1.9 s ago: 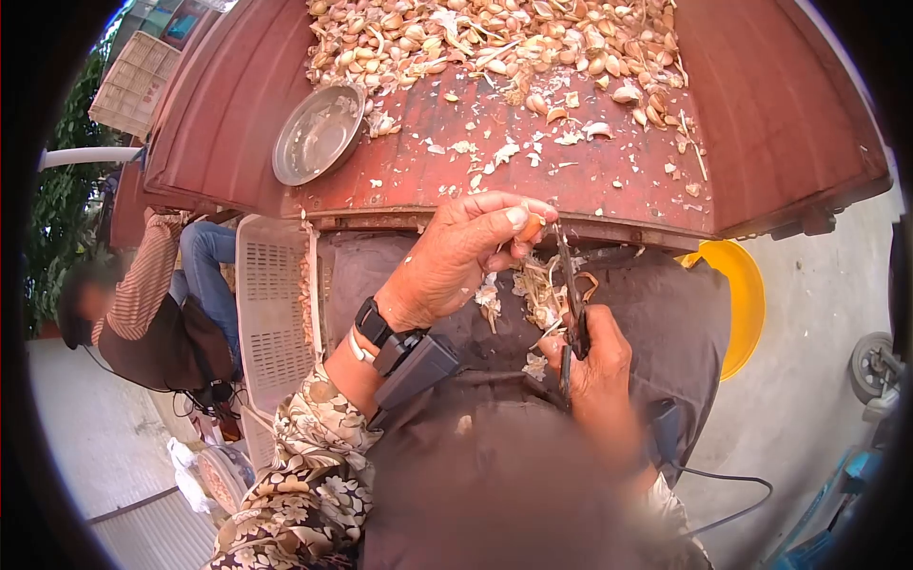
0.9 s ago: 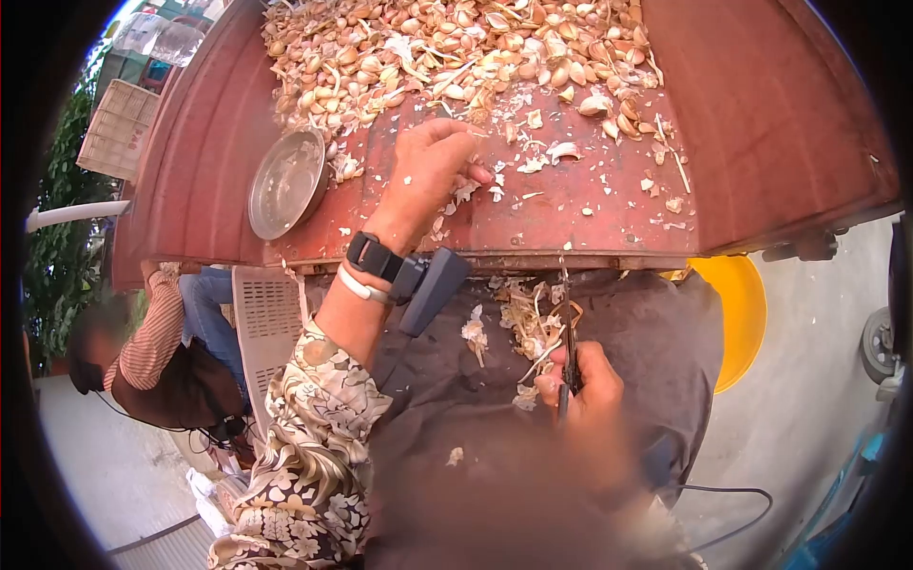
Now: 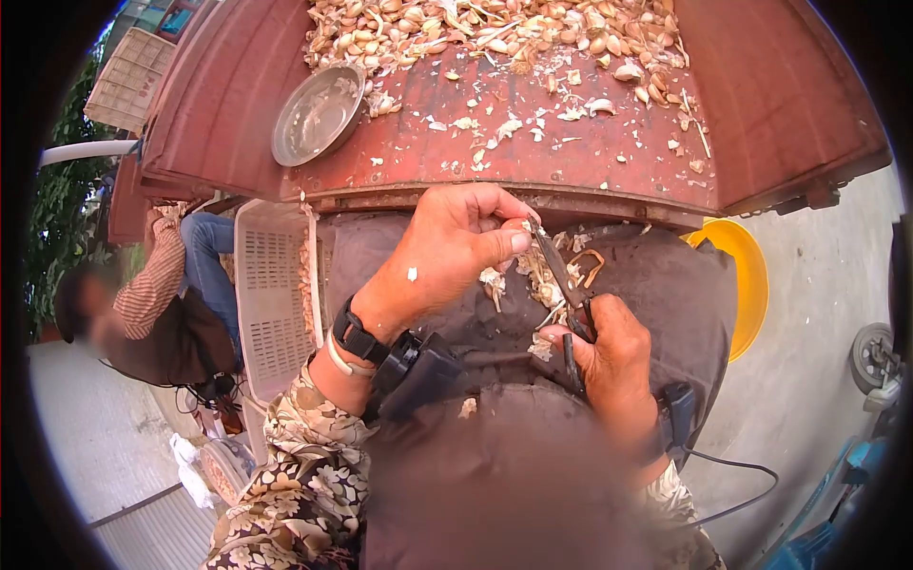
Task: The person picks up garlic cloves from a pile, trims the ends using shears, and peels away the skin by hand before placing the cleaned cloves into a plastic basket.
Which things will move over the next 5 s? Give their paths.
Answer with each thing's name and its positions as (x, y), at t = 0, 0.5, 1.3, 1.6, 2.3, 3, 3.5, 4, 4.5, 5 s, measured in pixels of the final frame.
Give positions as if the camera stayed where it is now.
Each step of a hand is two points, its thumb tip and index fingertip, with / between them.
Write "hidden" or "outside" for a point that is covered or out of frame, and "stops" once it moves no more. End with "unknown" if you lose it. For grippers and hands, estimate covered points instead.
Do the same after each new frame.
black-handled metal shears: (568, 294) (560, 304) (616, 286) (619, 281) (640, 270) (610, 282) (641, 266) (626, 267) (591, 295) (613, 271)
small garlic clove: (524, 228) (508, 240) (476, 243) hidden hidden hidden hidden hidden hidden hidden
white-skinned garlic clove: (601, 105) (601, 105) (601, 105) (601, 105) (605, 151) (607, 220) hidden hidden hidden hidden
small garlic clove: hidden hidden hidden hidden hidden hidden hidden (584, 134) (575, 226) hidden
left hand: (526, 241)/(529, 227) (521, 252)/(519, 232) (479, 256)/(476, 240) (288, 302)/(285, 292) (611, 122)/(609, 106) (609, 224)/(604, 218) (531, 101)/(530, 97) (596, 148)/(590, 140) (574, 241)/(568, 233) (282, 248)/(285, 213)
right hand: (542, 339)/(593, 326) (539, 348)/(588, 326) (590, 312)/(584, 330) (596, 314)/(585, 329) (606, 314)/(602, 311) (576, 323)/(617, 323) (617, 302)/(603, 312) (595, 298)/(620, 301) (559, 328)/(600, 331) (586, 305)/(592, 321)

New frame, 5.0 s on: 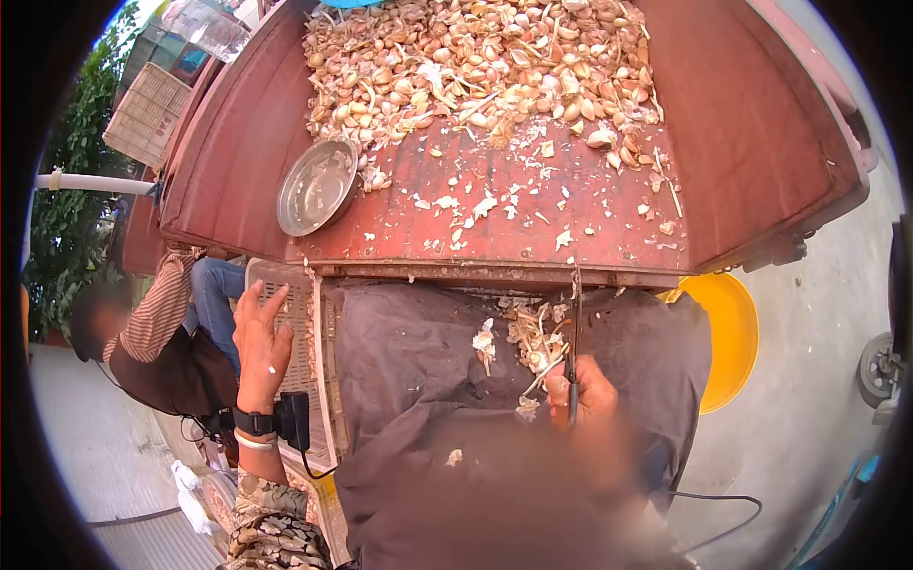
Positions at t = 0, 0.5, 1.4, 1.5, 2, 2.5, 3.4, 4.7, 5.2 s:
black-handled metal shears: (573, 342) (583, 328) (593, 335) (585, 318) (539, 244) (506, 357) (537, 350) (534, 361) (528, 400)
garlic clove with stem: hidden hidden (540, 331) (524, 322) (453, 267) (422, 318) (379, 339) hidden hidden
left hand: (286, 314)/(288, 284) (498, 106)/(511, 95) (530, 352)/(537, 321) (518, 339)/(520, 307) (447, 272)/(453, 246) (425, 332)/(438, 298) (381, 345)/(374, 328) (517, 406)/(519, 400) (492, 339)/(490, 338)
right hand: (545, 374)/(555, 386) (550, 367)/(564, 371) (572, 333)/(542, 343) (552, 320)/(534, 326) (497, 263)/(505, 264) (480, 391)/(509, 361) (511, 373)/(516, 379) (533, 380)/(562, 376) (546, 408)/(549, 404)

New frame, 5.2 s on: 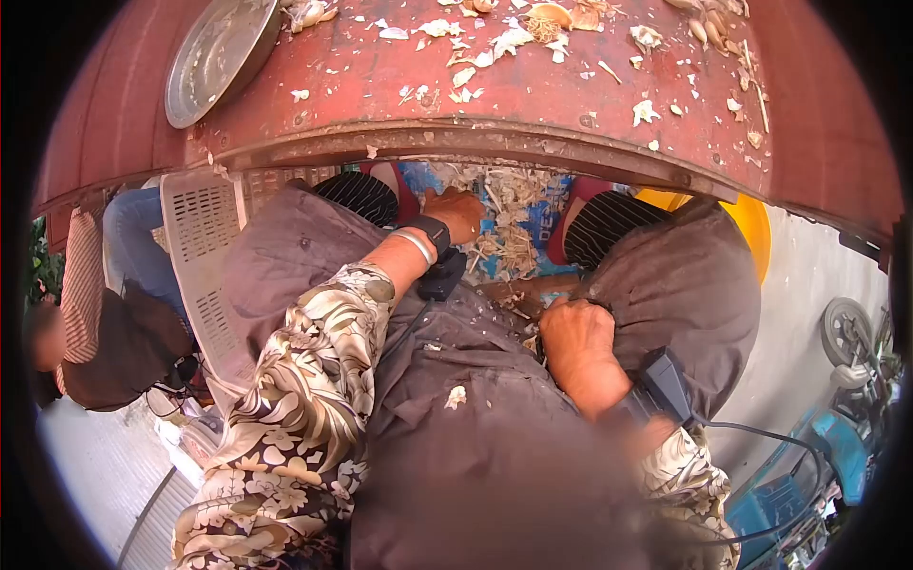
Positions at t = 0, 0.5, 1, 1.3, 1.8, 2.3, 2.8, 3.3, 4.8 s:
black-handled metal shears: (536, 311) (522, 318) hidden hidden hidden (510, 316) (621, 269) (672, 271) (512, 325)
garlic clove with stem: hidden hidden hidden hidden hidden (555, 23) (479, 139) (539, 332) hidden
left hand: (476, 221)/(471, 220) (459, 197)/(455, 198) (477, 204)/(472, 203) (487, 205)/(481, 203) (535, 217)/(533, 211) (521, 41)/(557, 8) (478, 153)/(481, 102) (537, 339)/(537, 313) (184, 293)/(179, 268)
right hand: (561, 322)/(564, 316) (556, 336)/(560, 332) (549, 335)/(553, 335) (547, 331)/(549, 333) (541, 332)/(546, 333) (531, 326)/(540, 322) (567, 324)/(601, 309) (556, 327)/(566, 315) (483, 393)/(508, 367)

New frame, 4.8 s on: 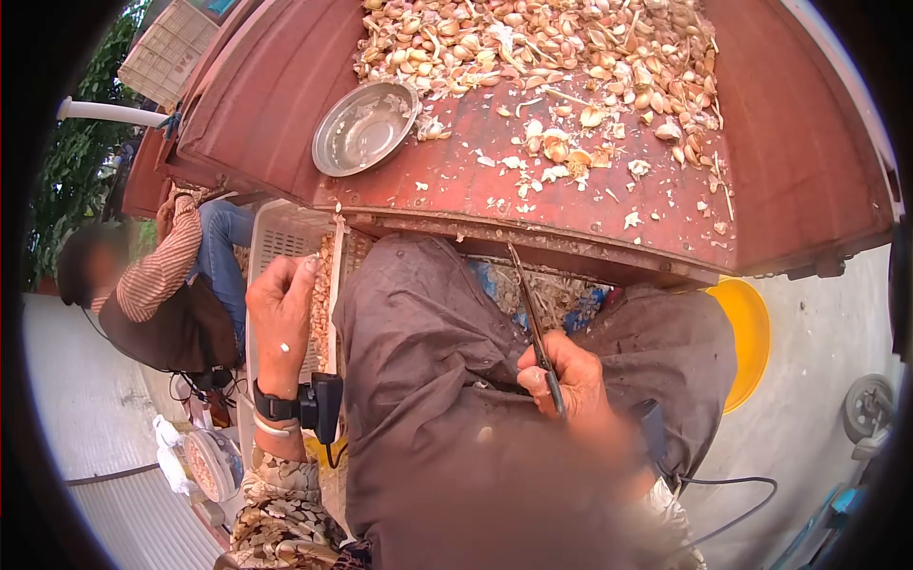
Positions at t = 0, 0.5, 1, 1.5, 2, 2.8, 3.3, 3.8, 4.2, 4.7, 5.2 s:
black-handled metal shears: (538, 335) (588, 300) (648, 273) (634, 336) (586, 343) (514, 387) (516, 404) (542, 353) (558, 358) stops
large garlic clove: hidden hidden (585, 267) (556, 332) (473, 330) (425, 333) (438, 343) (494, 375) (499, 387) (499, 372) (505, 374)
left hand: (310, 277)/(314, 260) (560, 146)/(555, 140) (578, 263)/(583, 245) (531, 350)/(553, 327) (459, 338)/(482, 316) (425, 345)/(441, 319) (435, 352)/(454, 325) (486, 383)/(500, 357) (490, 387)/(505, 370) (490, 381)/(495, 357) (499, 387)/(511, 367)
right hand: (515, 372)/(532, 372) (562, 327)/(564, 339) (578, 293)/(599, 274) (561, 353)/(567, 339) (504, 382)/(512, 363) (488, 429)/(539, 407) (486, 437)/(538, 428) (482, 389)/(507, 368) (497, 388)/(515, 378) (505, 387)/(515, 377) (514, 387)/(523, 383)

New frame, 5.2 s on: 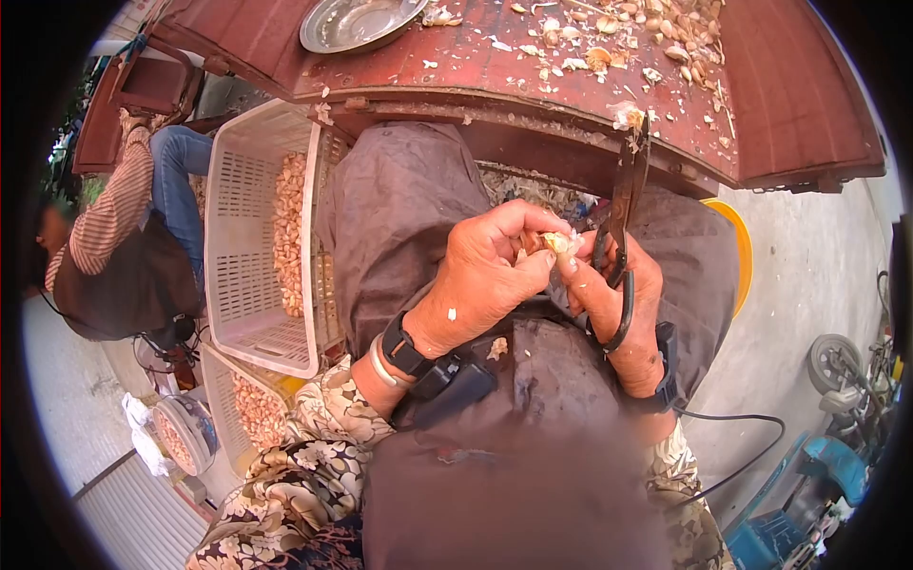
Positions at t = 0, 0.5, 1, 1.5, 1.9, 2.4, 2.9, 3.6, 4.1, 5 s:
black-handled metal shears: (619, 228) (611, 224) (638, 223) (655, 211) (654, 219) (636, 222) (668, 219) (633, 216) (630, 204) (651, 194)
large garlic clove: (556, 244) (548, 246) (293, 181) hidden hidden hidden hidden hidden hidden hidden
pale garlic clove: hidden hidden hidden hidden (625, 64) (625, 149) (475, 112) hidden hidden hidden
white-skinned garlic clove: hidden hidden hidden hidden hidden hidden hidden hidden (597, 6) (559, 16)
left hand: (553, 258)/(565, 234) (552, 253)/(562, 242) (292, 194)/(295, 178) (581, 52)/(599, 42) (627, 72)/(620, 62) (630, 165)/(628, 151) (472, 119)/(478, 110) (561, 34)/(559, 21) (626, 135)/(618, 126) (551, 16)/(548, 13)
right hand: (565, 260)/(573, 256) (558, 263)/(568, 260) (596, 257)/(602, 245) (617, 223)/(629, 231) (624, 216)/(641, 227) (603, 256)/(644, 258) (655, 234)/(634, 256) (608, 243)/(629, 249) (604, 234)/(642, 242) (634, 224)/(625, 241)

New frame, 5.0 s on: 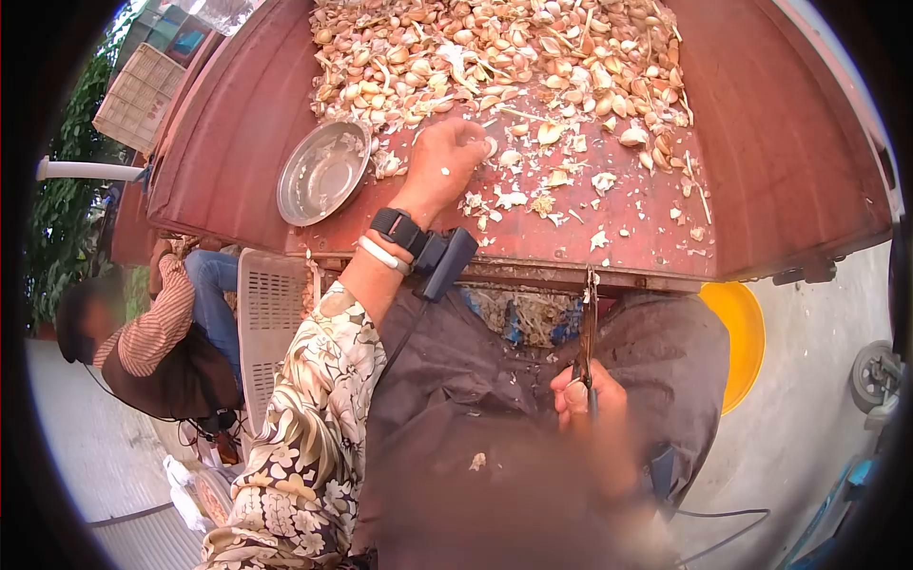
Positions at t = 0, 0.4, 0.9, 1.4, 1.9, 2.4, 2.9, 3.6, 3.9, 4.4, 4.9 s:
black-handled metal shears: (586, 342) (574, 352) (569, 375) (565, 377) (588, 353) (590, 348) (561, 377) (590, 347) (595, 338) (567, 367) (568, 374)
white-skinned garlic clove: (488, 147) (509, 214) (524, 330) (524, 323) hidden hidden hidden hidden hidden hidden hidden
pale garlic clove: hidden (507, 162) (507, 162) (507, 162) (507, 162) (516, 174) (528, 330) hidden hidden hidden hidden
left hand: (481, 148)/(481, 142) (505, 222)/(519, 226) (516, 331)/(539, 329) (520, 323)/(539, 312) (273, 336)/(268, 304) (516, 181)/(512, 174) (525, 332)/(525, 315) (501, 156)/(513, 151) (526, 138)/(515, 134) (533, 312)/(539, 299) (539, 325)/(539, 309)
right hand: (560, 382)/(560, 393) (546, 380)/(570, 386) (532, 406)/(584, 399) (533, 405)/(567, 404) (560, 391)/(558, 390) (552, 378)/(571, 383) (524, 411)/(570, 407) (578, 384)/(558, 389) (569, 378)/(562, 378) (532, 400)/(568, 391) (536, 404)/(566, 403)

